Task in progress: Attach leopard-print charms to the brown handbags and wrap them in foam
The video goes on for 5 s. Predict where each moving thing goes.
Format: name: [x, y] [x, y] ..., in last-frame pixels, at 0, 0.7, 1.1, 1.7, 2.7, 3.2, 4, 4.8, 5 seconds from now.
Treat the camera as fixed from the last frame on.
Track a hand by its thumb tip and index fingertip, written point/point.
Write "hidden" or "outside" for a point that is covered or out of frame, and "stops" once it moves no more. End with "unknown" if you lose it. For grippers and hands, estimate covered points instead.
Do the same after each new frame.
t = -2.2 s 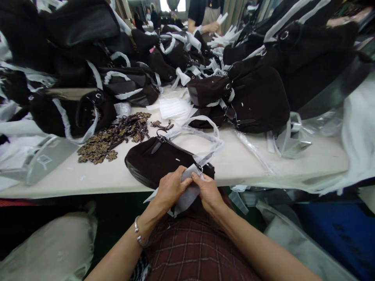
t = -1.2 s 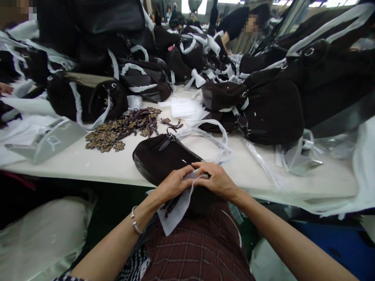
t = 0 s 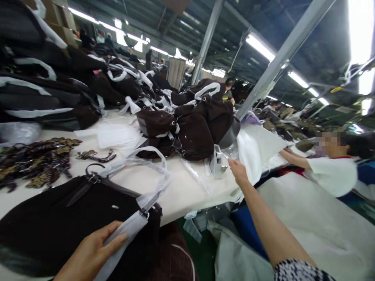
dark brown handbag with wrapped handles: [79, 222] [85, 221] [85, 228] [72, 225] [76, 225] [74, 227] [71, 230] [69, 230] [65, 232]
white foam sheet: [122, 242] [122, 240] [96, 267] [88, 277] [94, 276] outside outside outside [95, 279]
left hand: [129, 235]/[130, 235] [129, 232]/[128, 237] [125, 235]/[121, 239] [121, 237]/[123, 237] [122, 235]/[122, 235] [123, 233]/[124, 233] [123, 232]/[123, 205] [121, 229]/[128, 222] [120, 230]/[127, 225]

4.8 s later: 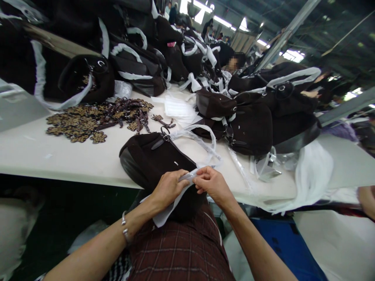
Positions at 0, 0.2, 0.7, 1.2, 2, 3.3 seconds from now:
white foam sheet: [173, 204] [174, 201] [172, 193] [173, 196] [173, 204] [161, 195]
left hand: [191, 180]/[193, 178] [192, 180]/[193, 179] [190, 182]/[190, 179] [191, 183]/[190, 180] [191, 184]/[186, 160] [163, 200]/[158, 202]
right hand: [193, 180]/[197, 176] [193, 179]/[201, 173] [197, 183]/[207, 169] [198, 177]/[197, 167] [190, 188]/[186, 180] [170, 194]/[172, 187]

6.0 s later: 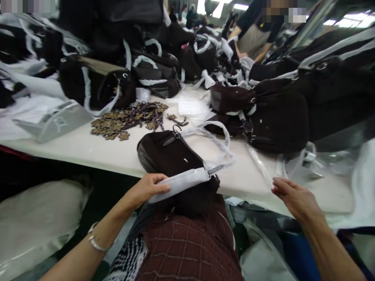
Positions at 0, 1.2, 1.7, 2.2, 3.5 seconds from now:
dark brown handbag with wrapped handles: [175, 162] [164, 165] [166, 163] [158, 166] [160, 167]
white foam sheet: [180, 183] [171, 191] [175, 185] [170, 190] [171, 191]
left hand: [170, 189]/[169, 188] [169, 194]/[178, 180] [166, 189]/[172, 176] [166, 194]/[161, 164] [165, 195]/[172, 189]
right hand: [270, 177]/[273, 181] [175, 183]/[181, 187] [180, 189]/[188, 186] [168, 174]/[177, 170] [175, 191]/[172, 168]

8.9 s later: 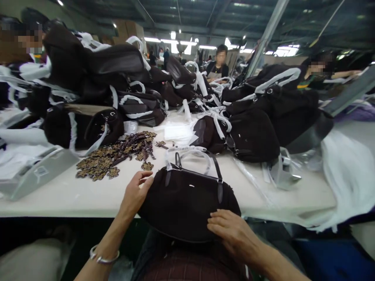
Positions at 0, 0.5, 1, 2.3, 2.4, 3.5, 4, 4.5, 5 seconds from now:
dark brown handbag with wrapped handles: [187, 205] [186, 201] [185, 195] [191, 202] stops
leopard-print charm with braided cord: [165, 146] [165, 146] [164, 145] [190, 188] [195, 196] [208, 218] [203, 207] [210, 213] [213, 214]
left hand: [152, 177]/[153, 174] [170, 182]/[173, 182] [157, 144]/[158, 145] [195, 176]/[193, 177] [199, 185]/[196, 184] [204, 203]/[199, 201] [203, 201]/[200, 201] [203, 200]/[202, 201] [207, 204]/[206, 199]
right hand: [218, 231]/[206, 230] [200, 199]/[194, 188] [189, 185]/[183, 172] [195, 191]/[195, 184] [202, 197]/[202, 195] [214, 214]/[208, 207] [206, 214]/[203, 212] [210, 204]/[208, 210] [213, 205]/[210, 210]

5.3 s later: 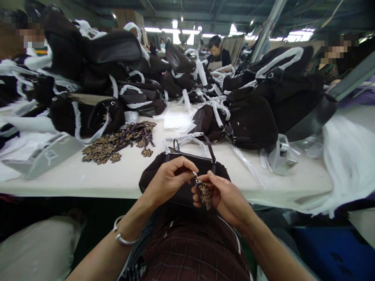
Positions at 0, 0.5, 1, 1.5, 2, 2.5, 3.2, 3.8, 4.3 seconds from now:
dark brown handbag with wrapped handles: [185, 180] [185, 180] [185, 180] [185, 180] [185, 181] [184, 184] [187, 178] [188, 183] [173, 187]
leopard-print charm with braided cord: [203, 191] [198, 192] [203, 189] [221, 190] [221, 178] [218, 177] [209, 166] [210, 173] [194, 179]
left hand: [196, 173]/[198, 173] [201, 175]/[204, 176] [200, 170]/[205, 169] [214, 171]/[217, 169] [217, 160]/[216, 160] [215, 161]/[214, 161] [218, 151]/[216, 153] [185, 154]/[184, 148] [173, 155]/[176, 152]
right hand: [207, 172]/[198, 181] [206, 180]/[202, 181] [210, 179]/[209, 183] [222, 169]/[222, 176] [223, 161]/[223, 168] [220, 161]/[219, 165] [215, 159]/[218, 162] [236, 179]/[238, 186] [205, 191]/[204, 192]

